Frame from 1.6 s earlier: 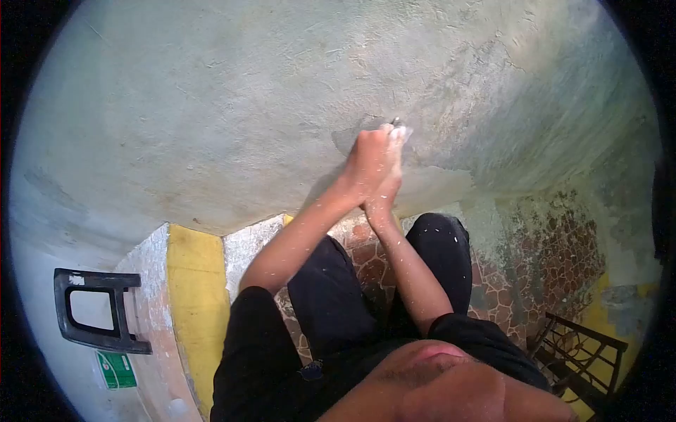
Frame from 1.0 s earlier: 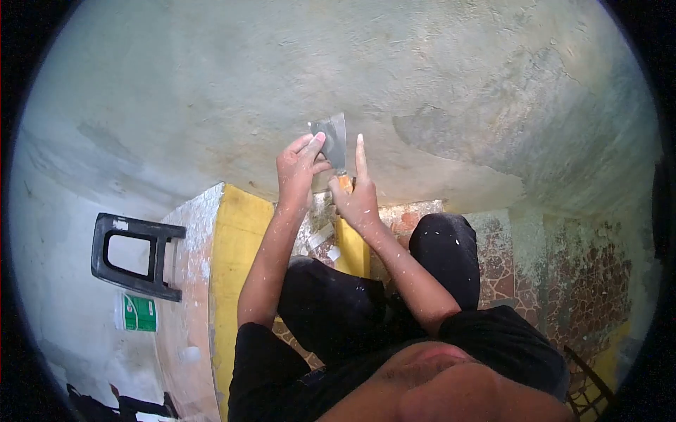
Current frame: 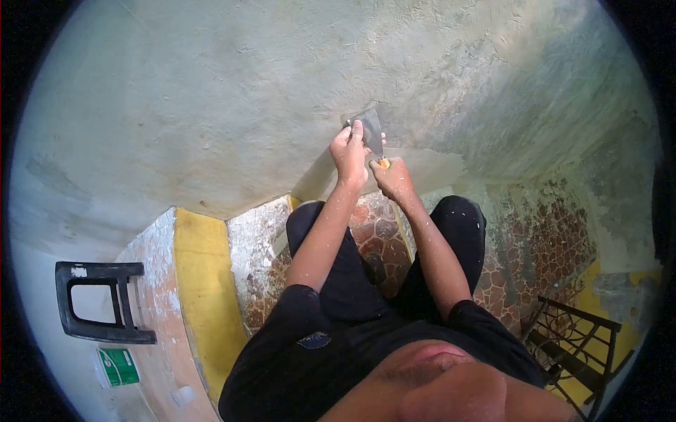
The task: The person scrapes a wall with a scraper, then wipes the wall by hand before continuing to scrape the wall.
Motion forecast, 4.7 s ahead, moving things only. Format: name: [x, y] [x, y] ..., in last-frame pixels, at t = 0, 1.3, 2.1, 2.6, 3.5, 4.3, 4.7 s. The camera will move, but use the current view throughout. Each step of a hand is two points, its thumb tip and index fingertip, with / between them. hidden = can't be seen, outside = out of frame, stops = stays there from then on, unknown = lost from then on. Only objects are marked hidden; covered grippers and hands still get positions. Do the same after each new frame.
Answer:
metal scraper with yellow handle: [377, 148] [375, 141] [369, 143] [364, 143] [359, 131] [372, 132] [364, 139]
left hand: [359, 121]/[370, 125] [357, 124]/[361, 130] [343, 128]/[349, 147] [346, 125]/[353, 140] [347, 124]/[353, 134] [355, 126]/[356, 140] [359, 129]/[355, 138]
right hand: [372, 160]/[381, 175] [374, 149]/[377, 154] [369, 162]/[387, 172] [361, 164]/[372, 169] [349, 161]/[347, 172] [353, 156]/[354, 154] [358, 188]/[358, 182]

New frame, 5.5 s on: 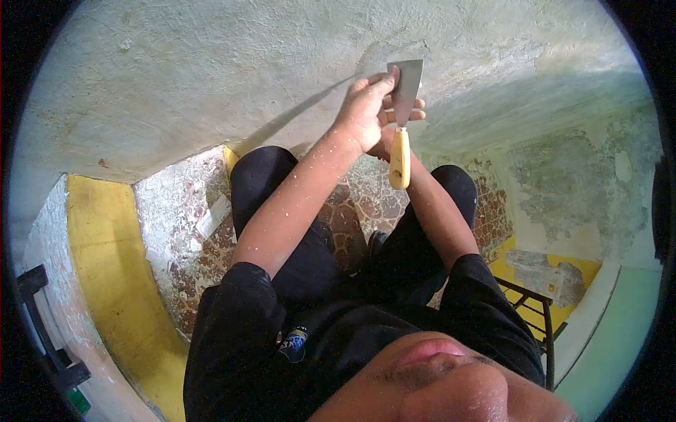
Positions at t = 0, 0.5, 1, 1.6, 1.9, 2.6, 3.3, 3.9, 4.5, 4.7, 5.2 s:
metal scraper with yellow handle: [402, 116] [384, 101] [394, 104] [382, 108] [394, 106] [393, 102] [399, 70] [435, 50] [401, 55] [473, 24] [391, 86]
left hand: [396, 68]/[409, 83] [379, 92]/[375, 98] [388, 94]/[379, 103] [381, 72]/[371, 85] [384, 68]/[383, 82] [386, 63]/[376, 84] [394, 51]/[384, 72] [427, 70]/[424, 59] [399, 50]/[392, 55] [461, 27]/[454, 26] [391, 66]/[384, 72]
right hand: [359, 139]/[359, 131] [364, 133]/[364, 142] [364, 131]/[371, 138] [360, 149]/[360, 146] [369, 134]/[374, 145] [379, 120]/[401, 92] [354, 113]/[384, 86] [401, 82]/[439, 55] [371, 93]/[398, 65] [418, 59]/[458, 38] [372, 126]/[401, 82]

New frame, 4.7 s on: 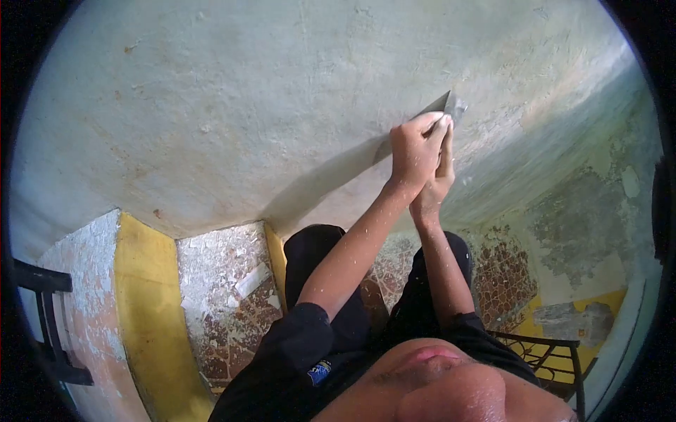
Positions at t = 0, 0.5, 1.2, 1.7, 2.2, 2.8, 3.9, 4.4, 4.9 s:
metal scraper with yellow handle: [452, 116] [400, 174] [397, 175] [399, 170] [436, 133] [412, 178] [384, 202] [387, 200] [391, 203]
left hand: [442, 122]/[439, 121] [398, 159]/[393, 164] [394, 150]/[393, 160] [395, 144]/[390, 160] [426, 129]/[423, 129] [406, 166]/[401, 167] [385, 184]/[379, 196] stops
right hand: [415, 153]/[444, 129] [387, 207]/[407, 170] [388, 206]/[400, 166] [378, 198]/[397, 164] [412, 148]/[450, 122] [394, 202]/[422, 169] [367, 213]/[369, 227] [376, 212]/[377, 222] [384, 215]/[387, 223]

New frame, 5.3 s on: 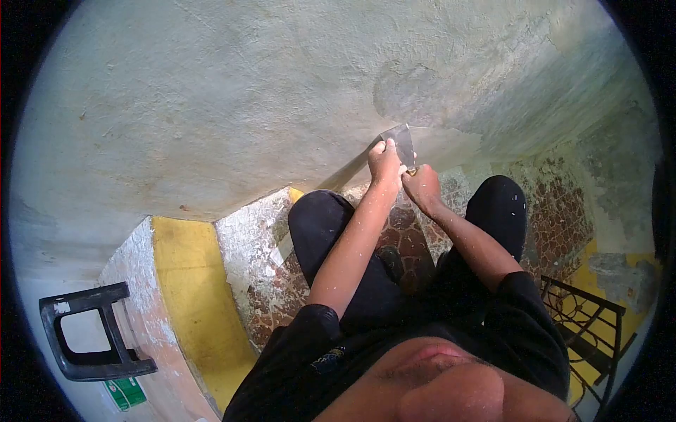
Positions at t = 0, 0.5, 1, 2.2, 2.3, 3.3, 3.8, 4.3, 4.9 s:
left hand: [390, 137]/[400, 140] [389, 139]/[398, 139] [390, 139]/[400, 142] [386, 135]/[395, 140] [378, 126]/[387, 134] [393, 136]/[388, 141] [394, 139]/[391, 144] [390, 139]/[394, 140] [388, 137]/[394, 140]
right hand: [403, 170]/[412, 181] [400, 168]/[414, 179] [400, 166]/[416, 177] [400, 164]/[415, 172] [396, 149]/[413, 156] [410, 165]/[422, 169] [405, 166]/[421, 173] stops

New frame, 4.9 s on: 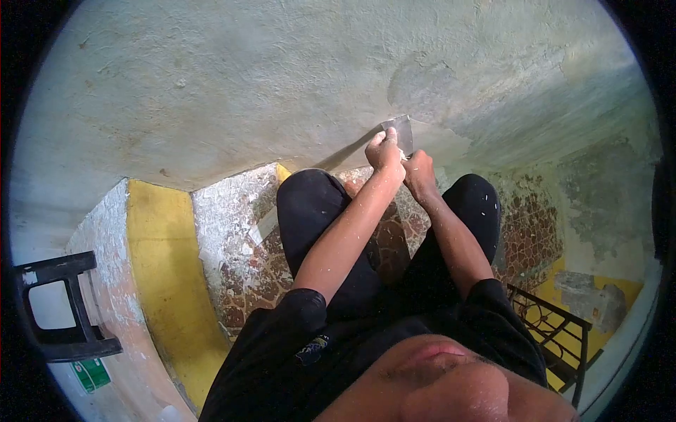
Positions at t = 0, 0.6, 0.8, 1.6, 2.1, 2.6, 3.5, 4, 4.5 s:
metal scraper with yellow handle: [406, 148] [397, 136] [404, 148] [407, 153] [405, 149] [403, 148] stops
left hand: [390, 126]/[395, 130] [377, 116]/[383, 121] [385, 125]/[392, 130] [391, 130]/[393, 132] [389, 126]/[392, 129] [387, 125]/[391, 128] stops
right hand: [401, 159]/[411, 164] [390, 147]/[405, 154] [395, 161]/[407, 170] [402, 167]/[414, 175] [398, 160]/[411, 171] [396, 161]/[409, 171] [392, 154]/[408, 163] [396, 157]/[411, 168] [390, 156]/[403, 166]

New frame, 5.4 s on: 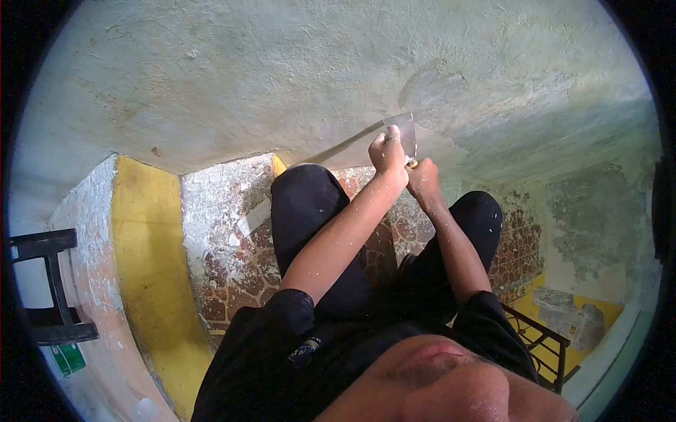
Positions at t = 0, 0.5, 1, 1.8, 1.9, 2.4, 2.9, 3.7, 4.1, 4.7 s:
metal scraper with yellow handle: [409, 149] [407, 148] [406, 147] [404, 145] [402, 143] [407, 137] [410, 141] [404, 118] [407, 129] [413, 137]
left hand: [393, 125]/[396, 134] [391, 125]/[395, 129] [392, 123]/[395, 126] [389, 119]/[390, 123] [388, 116]/[386, 118] [388, 116]/[388, 122] [393, 120]/[391, 123] [386, 98]/[392, 113] [393, 105]/[398, 117] [398, 115]/[405, 124]
right hand: [402, 162]/[414, 171] [396, 162]/[410, 174] [397, 160]/[410, 172] [395, 158]/[408, 170] [394, 153]/[407, 167] [401, 151]/[416, 162] [402, 154]/[416, 168] [390, 132]/[398, 143] [395, 141]/[400, 149] [401, 151]/[412, 164]

